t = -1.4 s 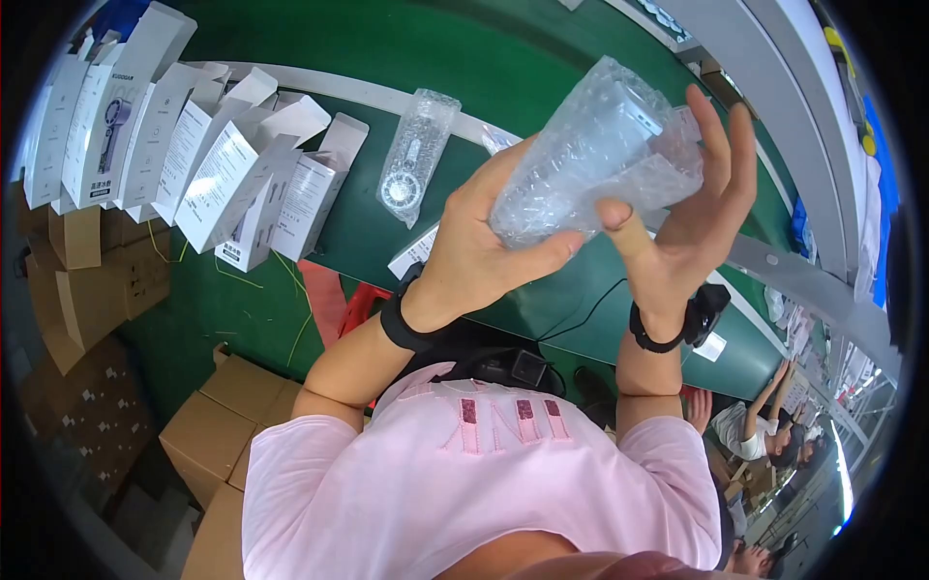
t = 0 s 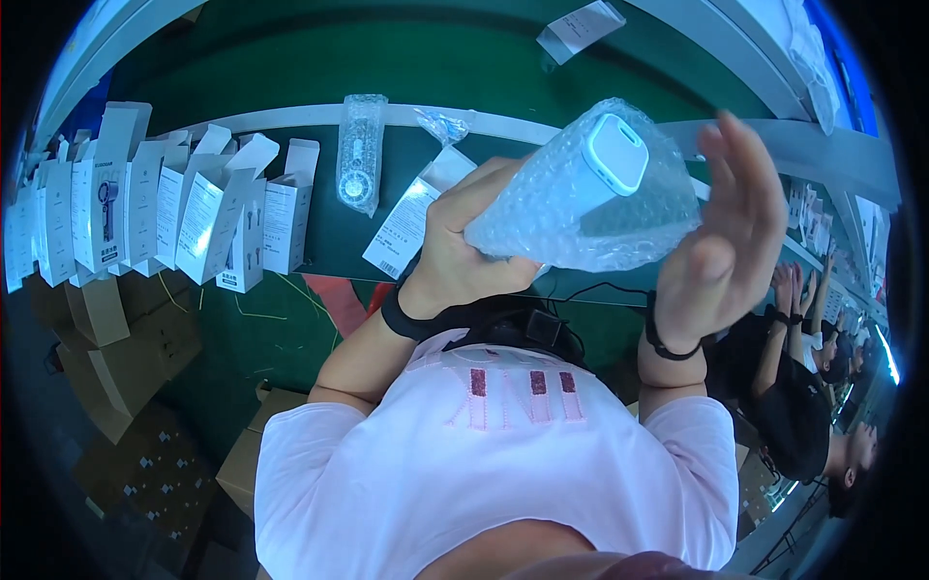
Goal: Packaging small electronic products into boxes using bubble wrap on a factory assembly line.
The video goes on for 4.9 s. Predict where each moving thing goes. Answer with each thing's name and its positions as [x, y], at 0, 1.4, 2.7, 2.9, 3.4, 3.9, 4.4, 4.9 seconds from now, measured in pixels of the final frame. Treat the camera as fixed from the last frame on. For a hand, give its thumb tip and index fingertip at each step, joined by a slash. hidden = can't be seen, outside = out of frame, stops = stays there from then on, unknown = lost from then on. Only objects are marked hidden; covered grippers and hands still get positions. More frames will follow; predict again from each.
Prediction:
bubble-wrapped handheld fan: [578, 191] [601, 222] [649, 300] [643, 270] [621, 290] [717, 242] [664, 323] [494, 264]
white product box: [581, 30] [581, 30] [527, 37] [569, 206] [536, 241] [583, 326] [584, 411] [483, 354]
left hand: [541, 262]/[538, 168] [563, 277]/[571, 202] outside [544, 130]/[508, 136] [519, 193]/[544, 210] [571, 220]/[585, 231] [582, 293]/[578, 291] [440, 281]/[441, 249]
right hand: [683, 236]/[722, 138] [640, 310]/[632, 111] [644, 293]/[642, 252] [631, 286]/[650, 195] [626, 251]/[621, 237] [785, 241]/[769, 222] [704, 280]/[654, 280] [609, 189]/[608, 166]

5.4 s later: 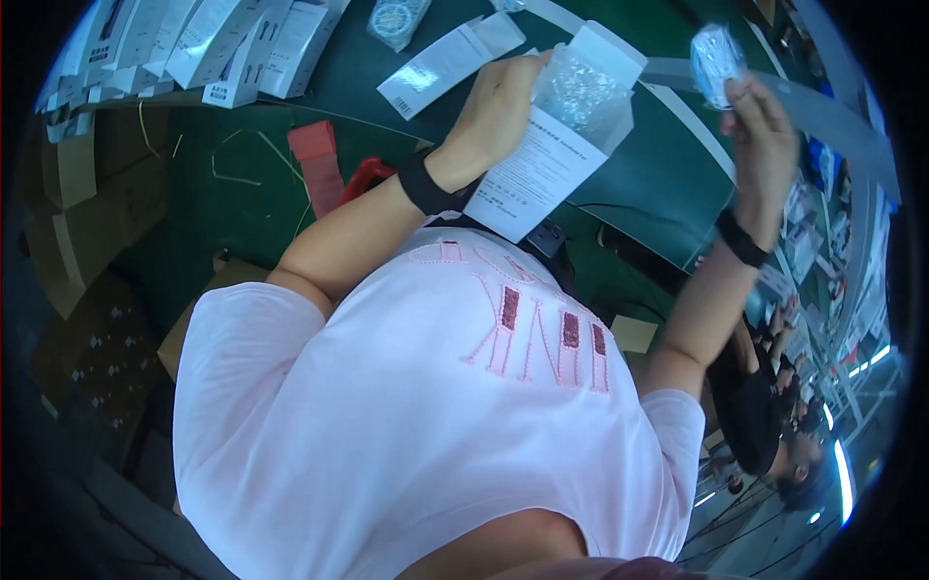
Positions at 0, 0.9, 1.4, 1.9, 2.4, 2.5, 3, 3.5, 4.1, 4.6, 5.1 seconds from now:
white product box: [549, 152] [603, 214] [621, 227] [646, 227] [679, 189] [683, 186] [691, 158] hidden hidden hidden hidden
bubble-wrapped handheld fan: [398, 20] [398, 20] [398, 20] [398, 20] [398, 20] [398, 20] outside outside [597, 103] [529, 8] [522, 4]
white product box: [446, 65] [446, 65] [446, 65] [446, 65] [446, 65] [446, 65] [446, 65] [446, 65] [410, 99] [468, 159] [469, 149]
left hand: [529, 57]/[543, 87] [590, 220]/[625, 162] [613, 208]/[624, 130] [623, 209]/[643, 146] [537, 80]/[497, 12] [473, 32]/outside [411, 14]/outside [430, 65]/[461, 27] [428, 62]/[408, 56] [451, 73]/[457, 84] [437, 49]/[478, 64]
right hand: [729, 91]/[726, 75] [640, 180]/[627, 123] [651, 209]/[641, 167] [668, 219]/[658, 173] [708, 194]/[696, 184] [706, 198]/[699, 193] [545, 9]/outside [527, 20]/outside [649, 73]/[636, 65] outside outside

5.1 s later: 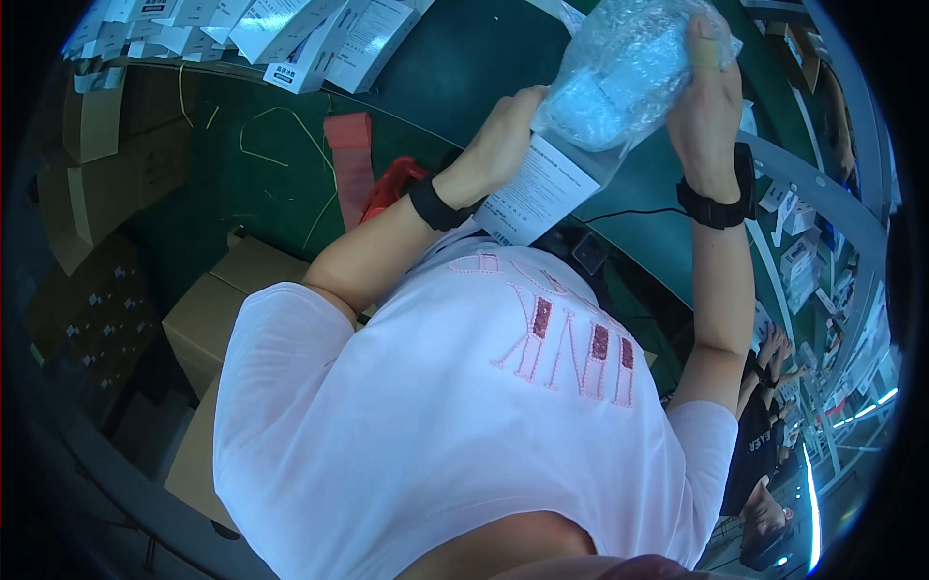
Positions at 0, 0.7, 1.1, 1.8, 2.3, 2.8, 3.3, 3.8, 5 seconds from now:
bubble-wrapped handheld fan: [627, 75] [537, 122] [422, 46] hidden hidden hidden hidden hidden hidden
white product box: [540, 188] [543, 189] [451, 120] [603, 212] [590, 214] [577, 234] [582, 230] [587, 229] [747, 317]
small clear accessory bag: [576, 31] [576, 31] [572, 27] [603, 82] [641, 180] hidden hidden hidden hidden
bubble-wrapped handheld fan: hidden [721, 91] [721, 91] [721, 91] [721, 91] [721, 91] [721, 91] [721, 91] [672, 27]
left hand: [536, 93]/[564, 112] [529, 108]/[542, 121] [378, 58]/[416, 59] [631, 135]/[644, 139] [583, 195]/[625, 138] [606, 233]/[652, 161] [618, 225]/[643, 176] [654, 244]/[682, 189] [642, 13]/[657, 2]
right hand: [702, 33]/[680, 9] [578, 157]/[575, 147] [577, 38]/[578, 20] [655, 175]/[627, 166] [686, 206]/[665, 140] [656, 209]/[662, 159] [671, 249]/[667, 202] [693, 248]/[688, 219] [789, 245]/[795, 231]

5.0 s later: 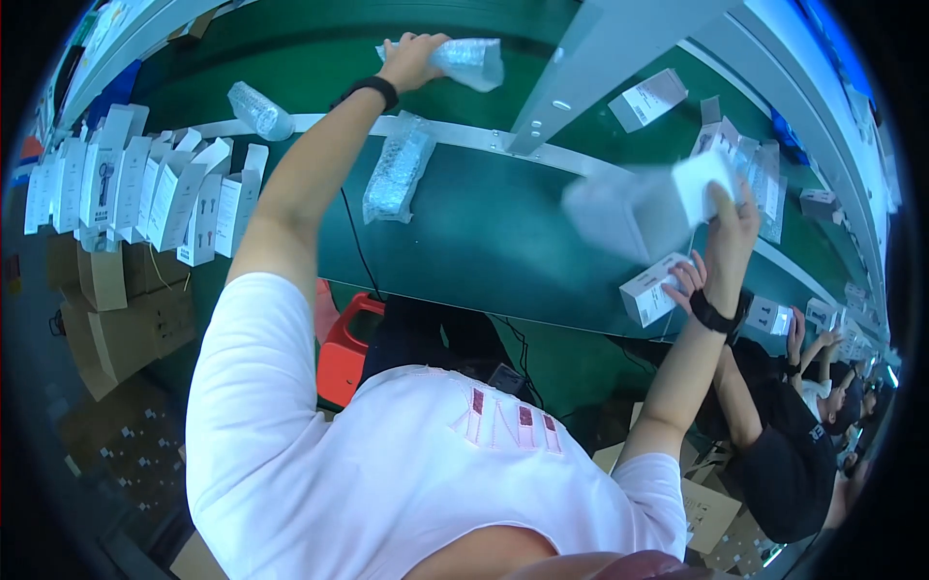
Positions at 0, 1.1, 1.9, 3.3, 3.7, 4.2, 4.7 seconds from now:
bubble-wrapped handheld fan: [398, 171] [398, 171] [398, 171] [405, 174] [277, 204] [216, 256] [221, 253]
bubble-wrapped handheld fan: [457, 61] [328, 171] [354, 168] stops
white product box: [646, 207] [530, 220] [530, 219] [439, 230] stops
white product box: [649, 99] [635, 96] [556, 268] stops
white product box: [714, 138] [714, 138] [710, 144] [272, 206] [220, 213] stops
left hand: [432, 69]/[442, 48] [336, 173]/[322, 162] [519, 277]/[492, 215] [286, 194]/[291, 169] [364, 261]/[337, 157] [250, 324]/[273, 238] [276, 297]/[304, 223]
right hand: [708, 188]/[710, 166] [623, 86]/[695, 110] [660, 143]/[712, 162] [442, 136]/[452, 137] [315, 233]/[315, 219] [197, 288]/[161, 227] [219, 301]/[235, 145]

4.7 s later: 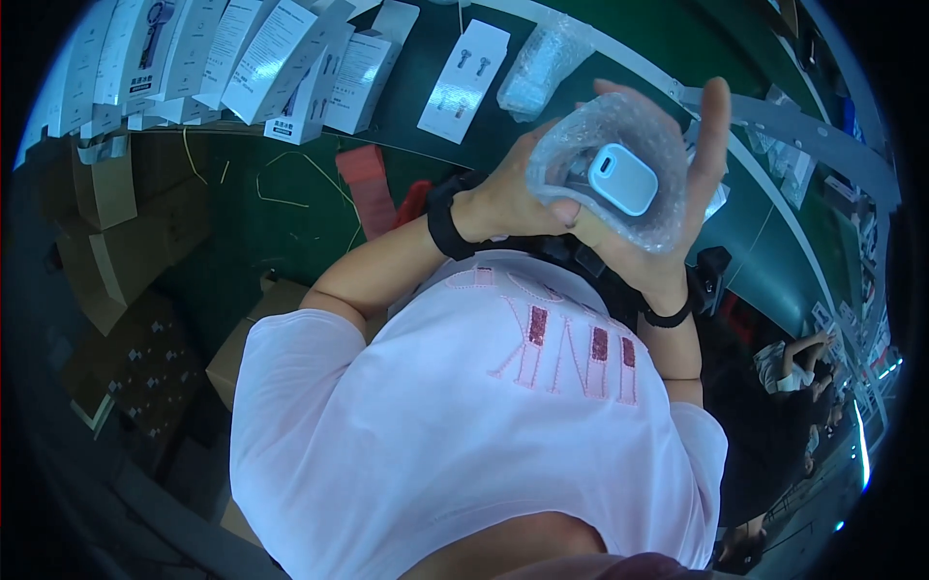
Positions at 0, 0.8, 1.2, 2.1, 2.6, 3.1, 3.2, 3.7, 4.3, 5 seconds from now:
bubble-wrapped handheld fan: [607, 174] [645, 227] [663, 172] [670, 168] [472, 123] [596, 173] [616, 200] hidden hidden hidden
white product box: [463, 81] [463, 81] [463, 83] [583, 280] [481, 182] [545, 238] [561, 273] [582, 310] [617, 298] [673, 296]
small clear accessory bag: [632, 132] [632, 132] [632, 132] [632, 132] [632, 132] [736, 113] [699, 162] hidden hidden hidden
left hand: [601, 228]/[605, 140] [619, 241]/[641, 162] [499, 61]/[455, 30] [581, 154]/[599, 182] [402, 102]/[460, 85] [535, 123]/[568, 136] [577, 132]/[608, 158] [612, 292]/[638, 165] [626, 281]/[647, 202] [674, 279]/[704, 228]
right hand: [545, 230]/[712, 79] [595, 244]/[775, 113] [730, 142]/[732, 106] [717, 109]/[688, 70] [709, 101]/[701, 99] [746, 127]/[741, 109] [718, 179]/[728, 128] [649, 287]/[617, 284] [674, 288]/[677, 240] [701, 300]/[708, 268]

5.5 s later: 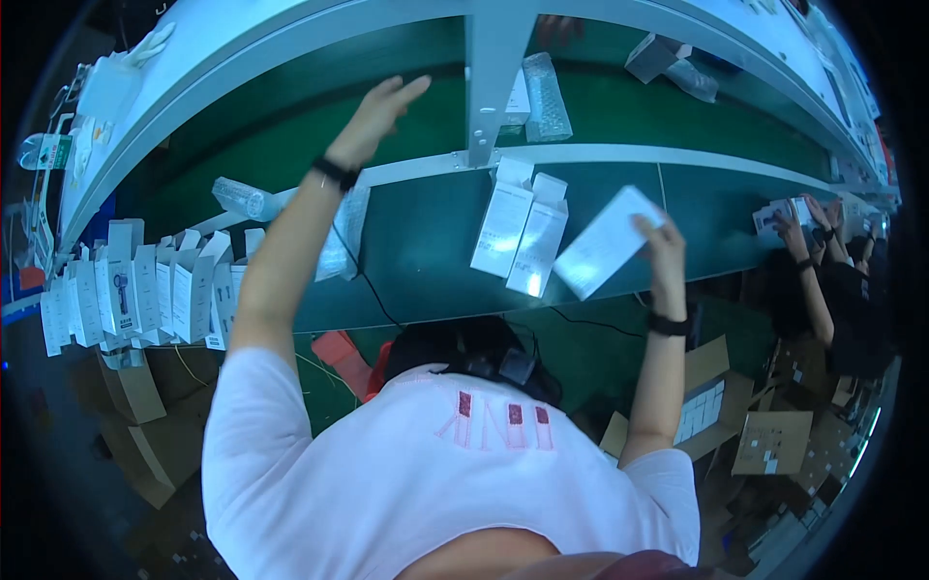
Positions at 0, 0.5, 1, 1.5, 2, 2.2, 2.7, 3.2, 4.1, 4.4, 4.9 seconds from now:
bubble-wrapped handheld fan: [343, 232] [343, 232] [343, 232] [343, 232] [343, 232] [347, 211] [241, 303] [234, 308] [459, 280] [467, 174] [408, 283]
white product box: [607, 242] [658, 204] [658, 204] [658, 204] [658, 204] [658, 204] hidden hidden hidden hidden hidden
white product box: [515, 96] [497, 85] [377, 179] [383, 293] [372, 254] [355, 265] [355, 265] [355, 265] [355, 265] [394, 260] [334, 337]
left hand: [422, 83]/[406, 84] [503, 90]/[488, 94] [373, 218]/[324, 175] [419, 264]/[387, 251] [418, 274]/[370, 247] [359, 237]/[323, 214] [305, 357]/[283, 289] [295, 367]/[276, 294] [394, 255]/[378, 225] [393, 219]/[389, 218] [353, 265]/[354, 268]
right hand: [637, 218]/[640, 206] [564, 130]/[608, 105] [570, 198]/[594, 163] [450, 234]/[462, 175] [426, 228]/[440, 190] [414, 226]/[431, 184] [261, 346]/[231, 338] [231, 361]/[234, 348] [490, 228]/[499, 203] [505, 110]/[511, 101] [369, 289]/[378, 284]

